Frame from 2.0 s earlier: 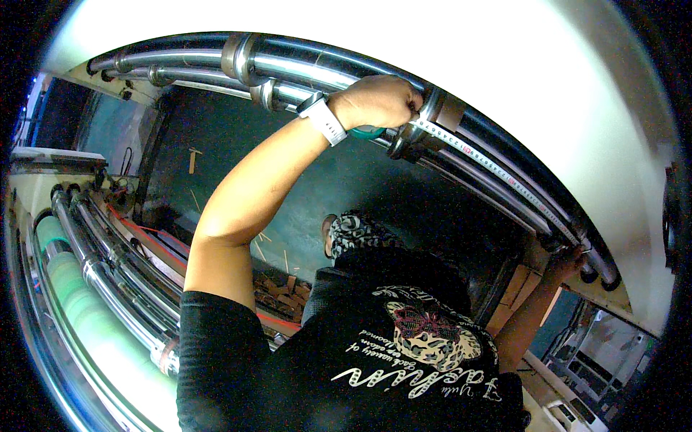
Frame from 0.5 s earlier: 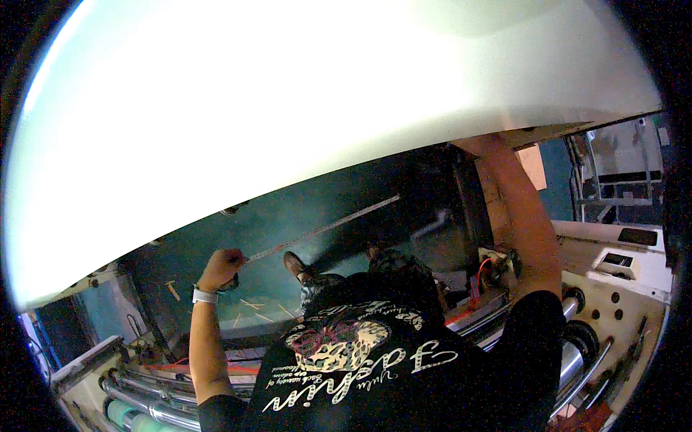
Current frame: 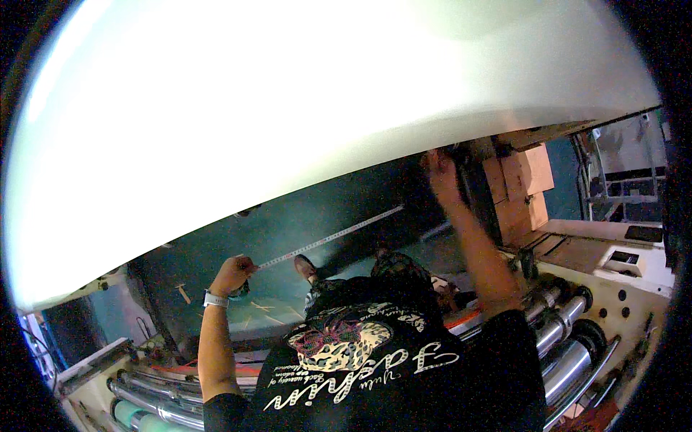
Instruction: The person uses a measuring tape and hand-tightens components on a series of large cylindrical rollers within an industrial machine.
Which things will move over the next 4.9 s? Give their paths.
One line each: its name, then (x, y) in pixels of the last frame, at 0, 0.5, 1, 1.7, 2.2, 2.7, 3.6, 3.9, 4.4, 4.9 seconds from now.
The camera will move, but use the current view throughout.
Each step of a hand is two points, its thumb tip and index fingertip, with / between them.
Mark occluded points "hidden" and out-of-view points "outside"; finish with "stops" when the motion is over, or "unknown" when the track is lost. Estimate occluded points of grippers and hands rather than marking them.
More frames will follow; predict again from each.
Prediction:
green measuring tape: (328, 239) (319, 246) (326, 230) (335, 177) (320, 178) (311, 175) (332, 204) (352, 239) (348, 231) (340, 233)
small metal hex key: hidden hidden (435, 163) (475, 136) (490, 144) (477, 151) (456, 163) (476, 171) (453, 140) (453, 143)
left hand: (255, 268)/(250, 271) (248, 275)/(240, 277) (236, 261)/(232, 261) (218, 224)/(218, 220) (228, 215)/(226, 215) (226, 210)/(232, 202) (239, 238)/(237, 237) (259, 273)/(255, 273) (268, 280)/(265, 279) (265, 283)/(260, 286)
right hand: (429, 150)/(424, 156) (432, 152)/(414, 153) (431, 162)/(425, 174) (460, 140)/(462, 145) (472, 141)/(460, 132) (466, 152)/(458, 139) (466, 171)/(460, 165) (472, 167)/(467, 171) (455, 146)/(450, 139) (454, 141)/(446, 142)

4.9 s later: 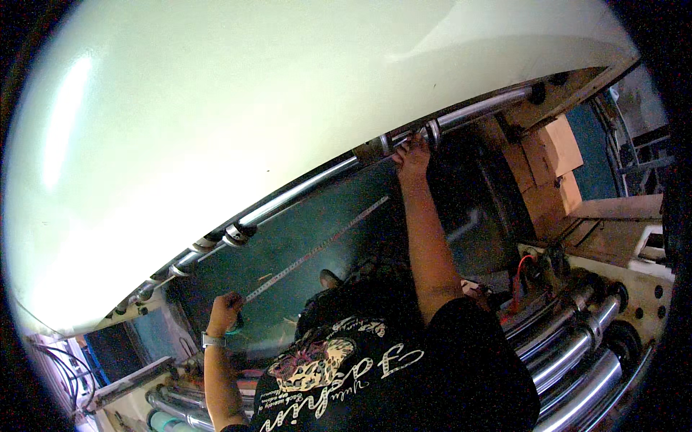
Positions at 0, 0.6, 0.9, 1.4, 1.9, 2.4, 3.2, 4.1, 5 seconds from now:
green measuring tape: (314, 252) (323, 256) (323, 245) (303, 248) (285, 253) (294, 253) (288, 254) (299, 268) (303, 267)
small metal hex key: (427, 136) (429, 139) (430, 141) (401, 155) (418, 148) (434, 141) (398, 153) (381, 142) (386, 140)
small metal roller collar: (427, 135) (430, 134) (427, 133) (401, 146) (404, 142) (412, 145) (373, 160) (353, 172) (353, 172)
large metal roller collar: (372, 150) (372, 150) (372, 150) (372, 150) (372, 150) (372, 150) (372, 150) (351, 148) (352, 149)
left hand: (241, 301)/(238, 304) (254, 307)/(251, 308) (257, 304)/(255, 305) (235, 314)/(234, 317) (222, 314)/(221, 319) (236, 315)/(236, 318) (234, 324)/(232, 327) (242, 328)/(240, 332) (251, 327)/(250, 330)
right hand: (421, 134)/(411, 137) (428, 134)/(421, 149) (426, 147)/(427, 161) (400, 160)/(394, 176) (416, 152)/(426, 147) (424, 145)/(415, 151) (389, 157)/(381, 165) (394, 145)/(397, 140) (397, 135)/(399, 129)

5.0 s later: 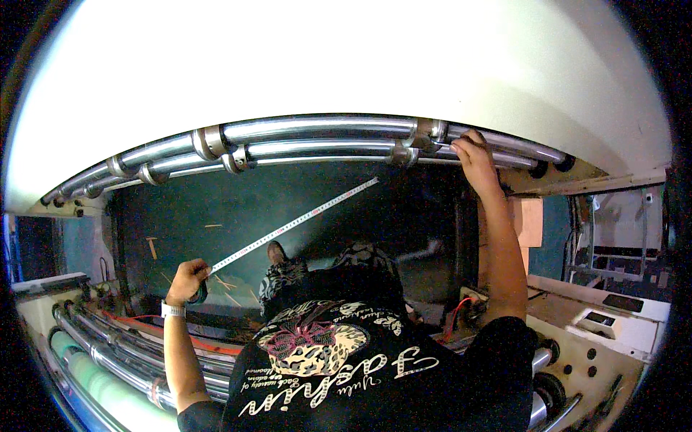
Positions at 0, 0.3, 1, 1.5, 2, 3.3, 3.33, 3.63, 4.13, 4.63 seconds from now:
green measuring tape: (292, 225) (294, 220) (302, 207) (313, 178) (312, 160) (320, 155) (319, 155) (320, 157) (318, 156) (333, 154)
small metal hex key: (443, 144) (444, 144) (441, 145) (460, 147) hidden hidden hidden hidden (446, 169) (469, 167)
left hand: (209, 270)/(206, 274) (211, 265)/(206, 269) (205, 238)/(200, 242) (215, 194)/(210, 193) (214, 172)/(212, 170) (223, 161)/(225, 155) (222, 162)/(224, 155) (220, 164)/(223, 154) (222, 163)/(224, 154) (231, 162)/(232, 158)
right hand: (456, 146)/(458, 142) (455, 145)/(457, 141) (447, 151)/(457, 154) (459, 148)/(470, 153) (435, 160)/(438, 157) (427, 159)/(416, 160) (426, 158)/(415, 159) (424, 158)/(415, 158) (433, 163)/(434, 167) (453, 161)/(453, 160)

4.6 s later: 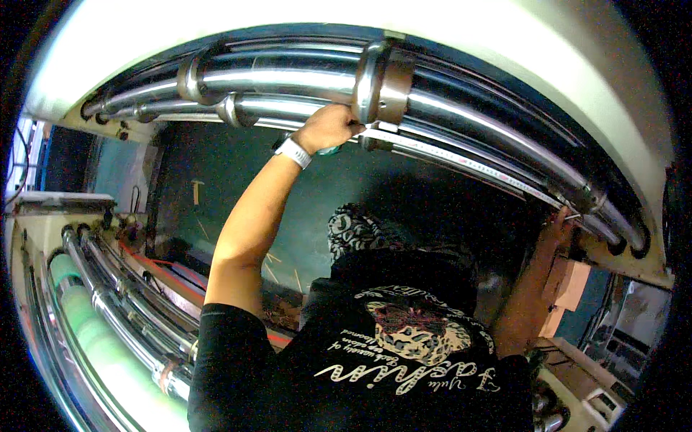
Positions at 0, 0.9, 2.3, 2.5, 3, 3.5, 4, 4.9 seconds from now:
green measuring tape: (470, 162) (463, 159) (462, 156) (462, 155) (463, 156) (460, 157) (455, 157) (417, 217)
small metal hex key: (572, 217) (571, 209) (569, 209) (569, 210) (575, 214) (574, 211) (557, 206) (526, 196)
left hand: (360, 129)/(359, 124) (363, 129)/(357, 125) (368, 125)/(370, 120) (369, 125)/(370, 120) (365, 127)/(366, 124) (361, 129)/(363, 126) (352, 129)/(356, 125) (322, 204)/(316, 201)
right hand: (561, 207)/(559, 205) (565, 205)/(557, 203) (564, 200)/(555, 197) (564, 201)/(556, 199) (567, 206)/(561, 208) (568, 205)/(564, 211) (562, 205)/(552, 194) (530, 206)/(532, 203)

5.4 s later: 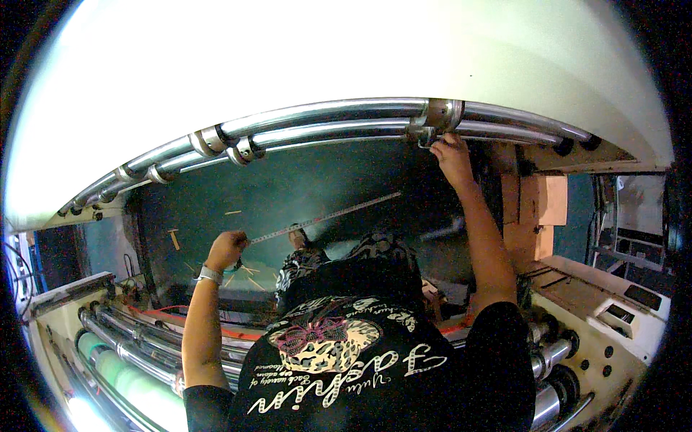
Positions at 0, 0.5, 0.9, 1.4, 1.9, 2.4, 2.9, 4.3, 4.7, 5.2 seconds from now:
green measuring tape: (322, 218) (313, 219) (299, 216) (275, 219) (301, 207) (320, 179) (351, 152) (340, 145) (352, 142) (309, 221)
small metal hex key: (425, 146) (425, 146) (416, 151) (408, 153) (420, 160) (462, 173) (482, 149) (486, 149) (502, 152) (407, 181)
small metal roller collar: (421, 135) (427, 138) (426, 141) (425, 145) (444, 151) stops
left hand: (246, 244)/(242, 243) (239, 246)/(237, 245) (222, 232)/(221, 232) (214, 234)/(212, 234) (219, 230)/(215, 230) (223, 208)/(220, 210) (243, 168)/(238, 169) (245, 163)/(245, 162) (251, 159)/(249, 158) (235, 247)/(234, 243)
right hand: (432, 151)/(436, 148) (431, 148)/(441, 142) (424, 158)/(415, 155) (405, 156)/(394, 150) (418, 159)/(407, 152) (451, 176)/(451, 169) (467, 148)/(464, 147) (476, 146)/(475, 148) (481, 149)/(482, 148) (397, 187)/(401, 185)

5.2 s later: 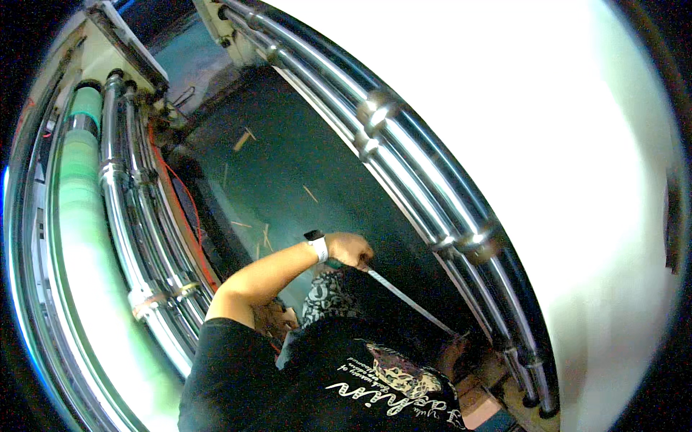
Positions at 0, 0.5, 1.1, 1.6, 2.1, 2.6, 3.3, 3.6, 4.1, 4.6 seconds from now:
green measuring tape: (409, 301) (325, 213) (402, 180) (416, 169) (417, 170) (312, 140) (231, 95) (228, 92) (233, 93) (247, 88)
small metal hex key: (465, 335) (400, 237) (488, 274) (491, 273) (495, 277) (401, 227) hidden hidden hidden hidden
left hand: (367, 269)/(363, 261) (275, 186)/(274, 183) (332, 115)/(334, 114) (352, 97)/(351, 97) (356, 100)/(359, 97) (264, 91)/(267, 92) (202, 90)/(205, 89) (199, 89)/(200, 90) (206, 90)/(206, 90) (214, 87)/(214, 89)
right hand: (458, 332)/(459, 332) (392, 246)/(394, 248) (483, 264)/(482, 267) (486, 262)/(485, 262) (489, 270)/(489, 270) (394, 224)/(394, 231) (281, 20)/(287, 20) (293, 16)/(302, 9) stops

